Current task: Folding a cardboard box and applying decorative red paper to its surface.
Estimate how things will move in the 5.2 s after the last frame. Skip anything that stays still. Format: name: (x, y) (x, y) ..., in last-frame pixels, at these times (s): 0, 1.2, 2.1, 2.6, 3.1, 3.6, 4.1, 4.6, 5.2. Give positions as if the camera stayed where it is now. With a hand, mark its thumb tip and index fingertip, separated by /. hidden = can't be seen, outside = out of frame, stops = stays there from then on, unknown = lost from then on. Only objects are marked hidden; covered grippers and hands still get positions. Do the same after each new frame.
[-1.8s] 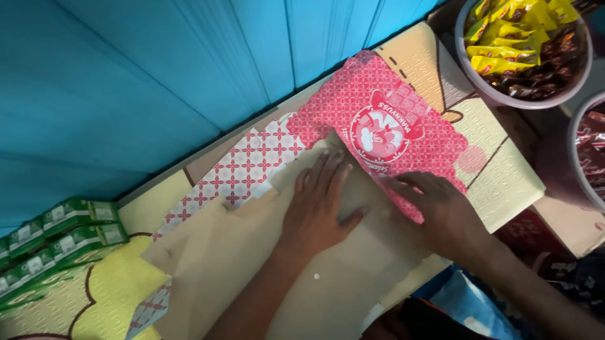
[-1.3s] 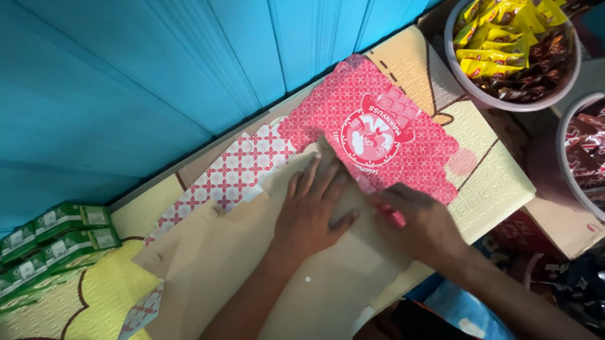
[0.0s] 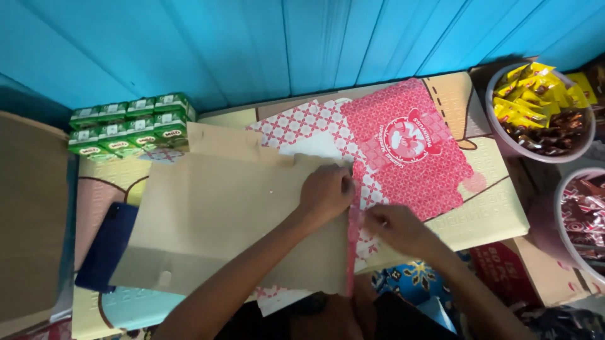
flat cardboard box blank with red patterned outside: (244, 215) (239, 232) (247, 215) (247, 214) (245, 207) (254, 207) (246, 200) (247, 208) (241, 199)
left hand: (350, 185)/(344, 186) (354, 245)/(356, 249) (350, 224)/(353, 229) (352, 216)/(356, 220) (349, 214)/(352, 221) (351, 208)/(354, 212) (351, 209)/(353, 218) (342, 206)/(347, 214) (339, 205)/(342, 214)
right hand: (370, 224)/(364, 224) (368, 219)/(378, 240) (362, 207)/(369, 227) (365, 202)/(372, 224) (363, 204)/(371, 223) (364, 204)/(365, 220) (365, 204)/(370, 225) (358, 208)/(368, 231) (354, 212)/(363, 231)

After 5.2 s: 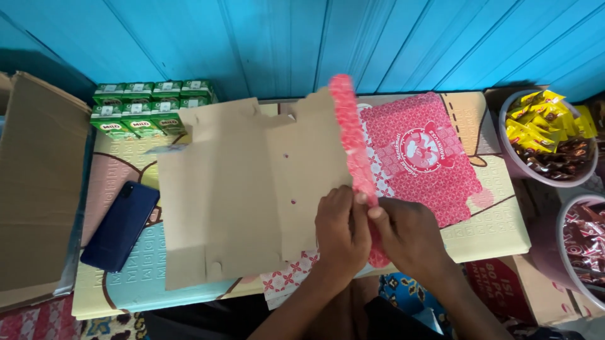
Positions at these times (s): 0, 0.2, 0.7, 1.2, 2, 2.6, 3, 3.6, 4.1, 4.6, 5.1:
flat cardboard box blank with red patterned outside: (267, 184) (267, 186) (263, 184) (275, 185) (277, 181) stops
left hand: (364, 198)/(365, 207) (364, 196)/(362, 205) (357, 199)/(358, 203) (369, 215)/(369, 209) (388, 217)/(393, 206) (395, 225)/(400, 199) (397, 228)/(399, 203) (400, 221)/(400, 201) (396, 196)/(394, 197) stops
right hand: (374, 207)/(379, 227) (372, 208)/(381, 232) (370, 207)/(376, 232) (396, 203)/(401, 219) (410, 213)/(400, 202) (409, 226)/(400, 212) (409, 218)/(402, 214) (405, 210)/(403, 208) (387, 213)/(405, 202) (385, 213)/(406, 215) (392, 206)/(404, 221)

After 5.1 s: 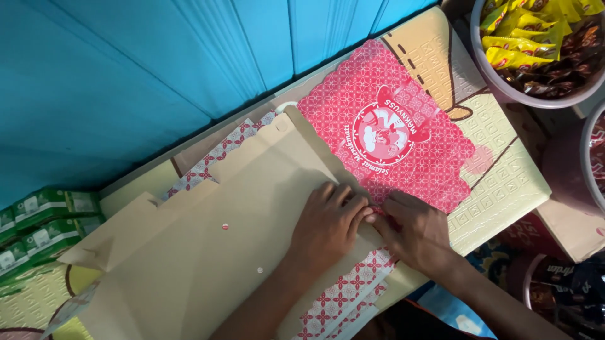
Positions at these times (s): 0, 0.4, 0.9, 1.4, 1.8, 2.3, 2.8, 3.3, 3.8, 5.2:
right hand: (369, 215)/(390, 226) (365, 220)/(389, 222) (364, 218)/(391, 226) (369, 214)/(389, 224) (374, 226)/(385, 222) (376, 222)/(381, 213) (376, 228)/(379, 214) (381, 224)/(378, 213) stops

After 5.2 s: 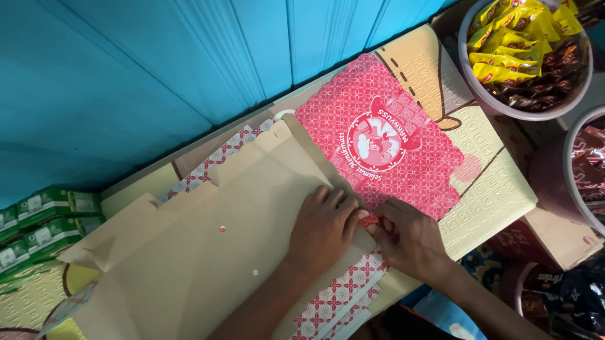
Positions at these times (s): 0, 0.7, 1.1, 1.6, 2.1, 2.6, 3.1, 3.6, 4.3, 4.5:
left hand: (364, 213)/(356, 210) (365, 218)/(362, 205) (359, 228)/(366, 213) (357, 225)/(367, 211) (354, 225)/(365, 210) (355, 225)/(365, 210) (355, 224)/(366, 210) (358, 223)/(366, 204) (368, 233)/(366, 201) (373, 251)/(369, 205)
right hand: (374, 230)/(375, 223) (368, 231)/(375, 223) (362, 237)/(377, 229) (367, 234)/(374, 230) (374, 240)/(372, 229) (371, 237)/(374, 231) (369, 233)/(373, 228) (372, 226)/(370, 220) (400, 215)/(382, 226) (403, 212)/(384, 210)

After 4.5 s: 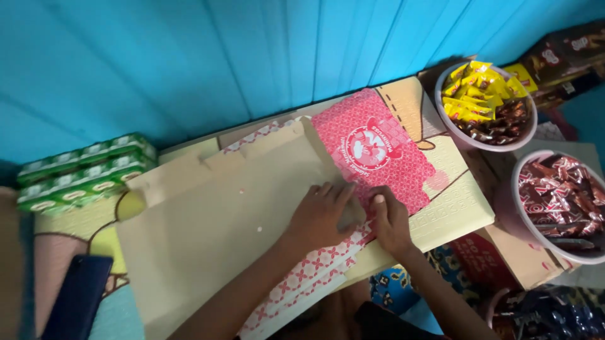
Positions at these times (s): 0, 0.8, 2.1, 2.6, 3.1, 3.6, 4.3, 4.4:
left hand: (353, 228)/(355, 187) (293, 272)/(288, 255) (290, 262)/(282, 253) (288, 261)/(284, 252) (288, 260)/(284, 249) (288, 260)/(283, 251) (287, 260)/(272, 236) (286, 260)/(272, 236)
right hand: (380, 197)/(366, 198) (360, 216)/(347, 205) (345, 234)/(337, 224) (334, 233)/(328, 228) (328, 236)/(322, 232) (319, 243)/(314, 236) (310, 246)/(310, 241) (311, 246)/(309, 240)

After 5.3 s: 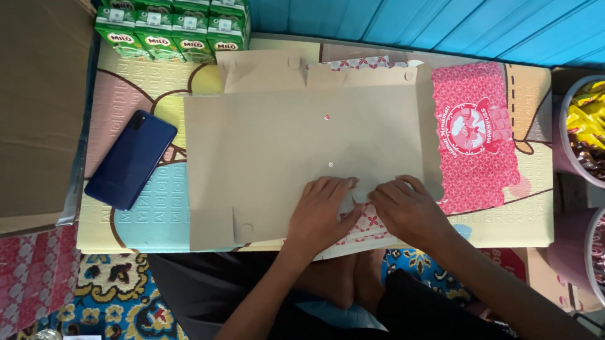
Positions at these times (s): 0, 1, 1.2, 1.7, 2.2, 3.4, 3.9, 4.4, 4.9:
right hand: (374, 204)/(374, 196) (367, 209)/(363, 200) (365, 210)/(362, 199) (368, 208)/(360, 200) (379, 207)/(374, 199) (416, 207)/(413, 195) (421, 208)/(413, 195) (435, 207)/(428, 195) (432, 209)/(426, 197)

